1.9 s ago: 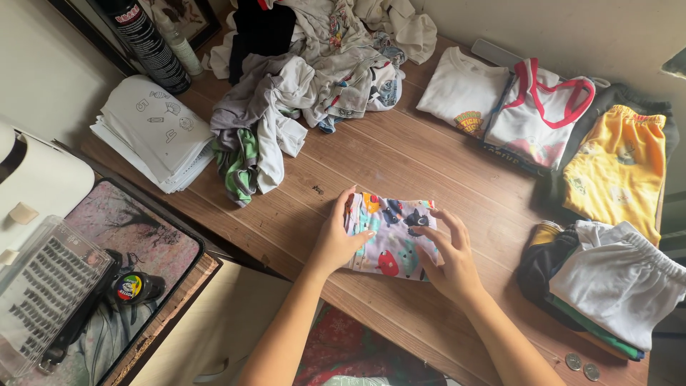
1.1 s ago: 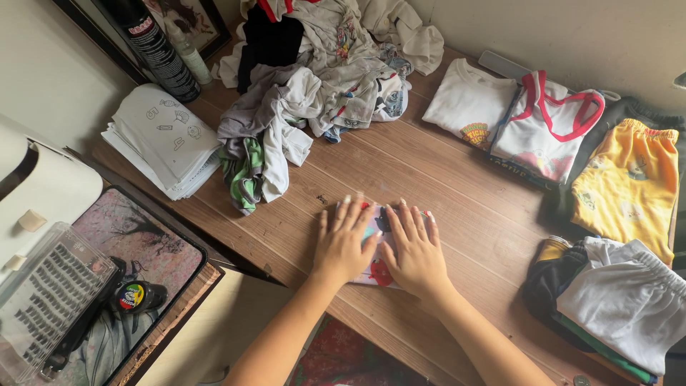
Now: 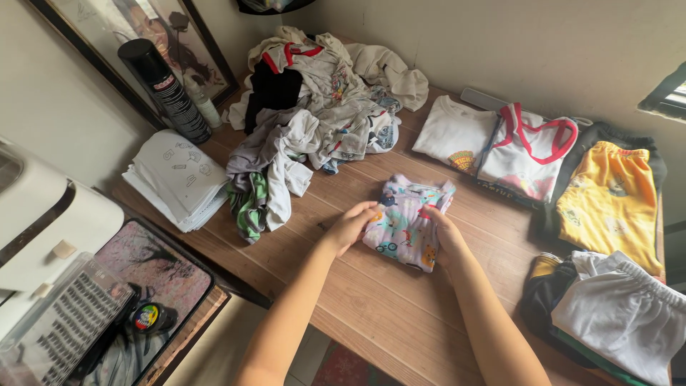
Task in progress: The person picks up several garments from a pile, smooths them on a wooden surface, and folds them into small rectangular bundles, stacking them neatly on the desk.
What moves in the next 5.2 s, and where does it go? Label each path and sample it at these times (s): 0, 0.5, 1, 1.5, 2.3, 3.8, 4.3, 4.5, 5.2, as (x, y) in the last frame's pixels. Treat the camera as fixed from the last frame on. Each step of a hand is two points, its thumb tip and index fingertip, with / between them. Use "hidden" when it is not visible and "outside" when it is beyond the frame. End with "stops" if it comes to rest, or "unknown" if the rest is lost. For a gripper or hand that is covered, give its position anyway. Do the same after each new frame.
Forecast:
lavender cartoon-print shirt: (407, 223) (407, 234) (416, 235) (405, 236) (456, 124) (454, 133) stops
Spider-Man tank top with red trim: (341, 105) (341, 105) (341, 105) (341, 105) (341, 105) (319, 112) (342, 146) (405, 250) (427, 221)
left hand: (374, 210)/(380, 206) (378, 199)/(381, 191) (369, 188)/(372, 186) (375, 183)/(376, 178) (359, 176)/(359, 173) (368, 178)/(356, 160) (380, 187)/(342, 154) (389, 223)/(388, 210) (301, 177)/(319, 167)
right hand: (427, 209)/(416, 215) (422, 225)/(413, 220) (428, 232)/(421, 221) (419, 240)/(414, 222) (471, 131)/(471, 125) (347, 95)/(347, 91) (417, 90)/(406, 83) (438, 188)/(437, 176) (530, 209)/(528, 203)

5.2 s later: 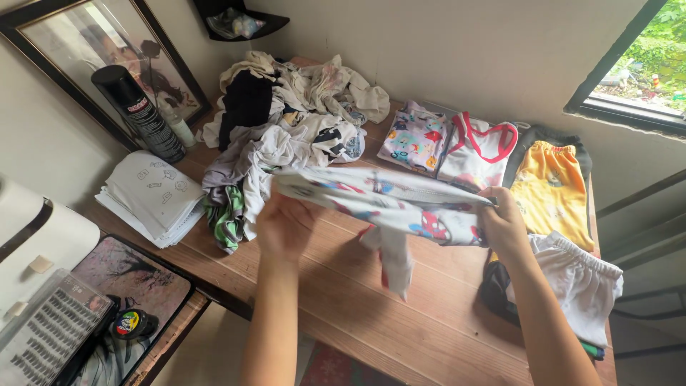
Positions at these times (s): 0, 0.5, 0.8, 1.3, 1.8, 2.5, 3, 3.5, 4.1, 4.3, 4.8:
Spider-Man tank top with red trim: (388, 214) (406, 248) (405, 240) (403, 261) (425, 271) (453, 262) (424, 298) (434, 206) (411, 179) (411, 177) (391, 177)
left hand: (274, 184)/(290, 174) (408, 239)/(405, 200) (367, 204)/(385, 208) (374, 243)/(389, 241) (386, 229)/(410, 232) (402, 265)/(414, 251) (398, 329)/(393, 315) (349, 214)/(353, 203) (344, 150)/(359, 139) (319, 151)/(328, 150) (310, 144)/(322, 133)
right hand: (480, 201)/(478, 197) (427, 222)/(417, 202) (439, 211)/(424, 193) (444, 265)/(447, 258) (451, 256)/(450, 234) (477, 239)/(461, 237) (480, 305)/(476, 300) (512, 227)/(492, 212) (510, 142)/(492, 129) (533, 115)/(528, 95) (565, 91)/(553, 84)

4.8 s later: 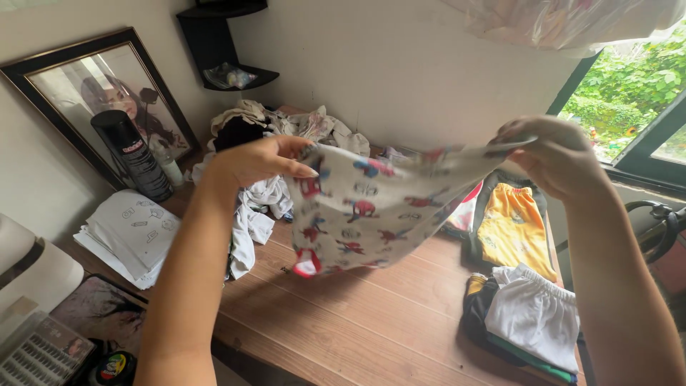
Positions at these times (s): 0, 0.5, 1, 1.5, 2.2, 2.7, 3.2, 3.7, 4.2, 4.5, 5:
Spider-Man tank top with red trim: (381, 209) (424, 246) (465, 213) (463, 213) (383, 170) (324, 164) (362, 278) (373, 278) (372, 276) (371, 259) (388, 217)
left hand: (307, 177)/(317, 168) (424, 206)/(425, 200) (357, 236)/(368, 230) (356, 192)/(363, 186) (265, 115)/(253, 108) (220, 38)/(212, 15) (426, 268)/(418, 234) (335, 309)/(319, 299) (337, 304)/(330, 299) (331, 271)/(319, 265) (310, 197)/(306, 183)
right hand: (522, 140)/(512, 135) (424, 196)/(434, 192) (560, 121)/(553, 114) (583, 125)/(575, 120) (524, 120)/(532, 105) (461, 230)/(469, 224) (458, 361)/(454, 350) (462, 354)/(459, 346) (462, 356)/(461, 330) (472, 316)/(470, 297) (489, 172)/(487, 157)

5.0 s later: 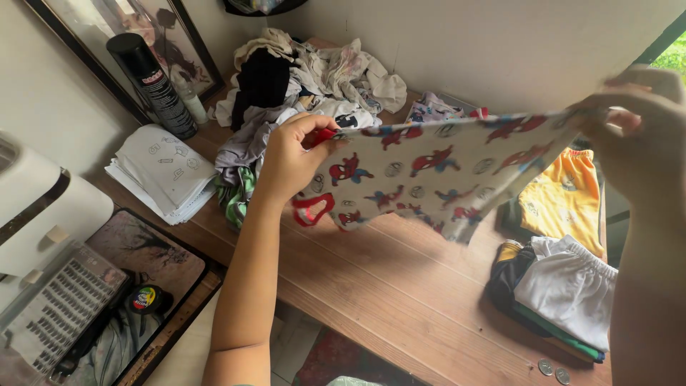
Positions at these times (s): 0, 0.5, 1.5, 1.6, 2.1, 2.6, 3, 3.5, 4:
Spider-Man tank top with red trim: (429, 172) (425, 242) (405, 201) (396, 184) (427, 226) (388, 267) (386, 267) (400, 254) (418, 186)
left hand: (341, 142)/(336, 126) (438, 184)/(438, 160) (295, 118)/(282, 115) (270, 116)/(259, 107) (254, 199)/(249, 193) (298, 212)/(301, 206) (300, 213)/(302, 200) (310, 211)/(312, 196) (296, 164)/(299, 147)
right hand: (567, 125)/(569, 104) (440, 193)/(440, 179) (555, 148)/(539, 128) (574, 155)/(565, 134) (640, 182)/(660, 173) (472, 206)/(474, 187) (468, 230)/(474, 192) (503, 217)/(491, 201) (564, 169)/(565, 139)

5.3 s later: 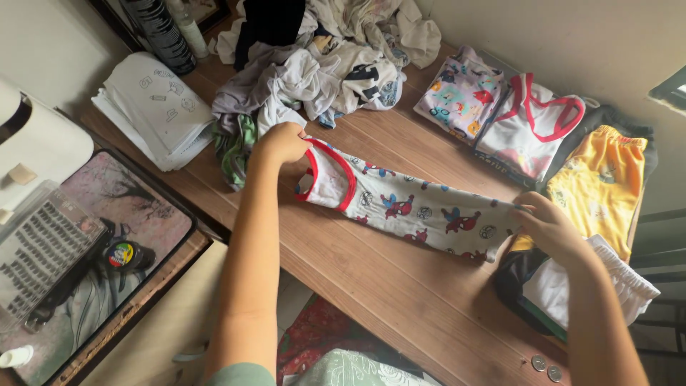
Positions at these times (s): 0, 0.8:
Spider-Man tank top with red trim: (407, 207) (407, 190)
left hand: (308, 145)/(301, 140) (316, 189)/(307, 173)
right hand: (513, 213)/(512, 204) (493, 199)/(508, 181)

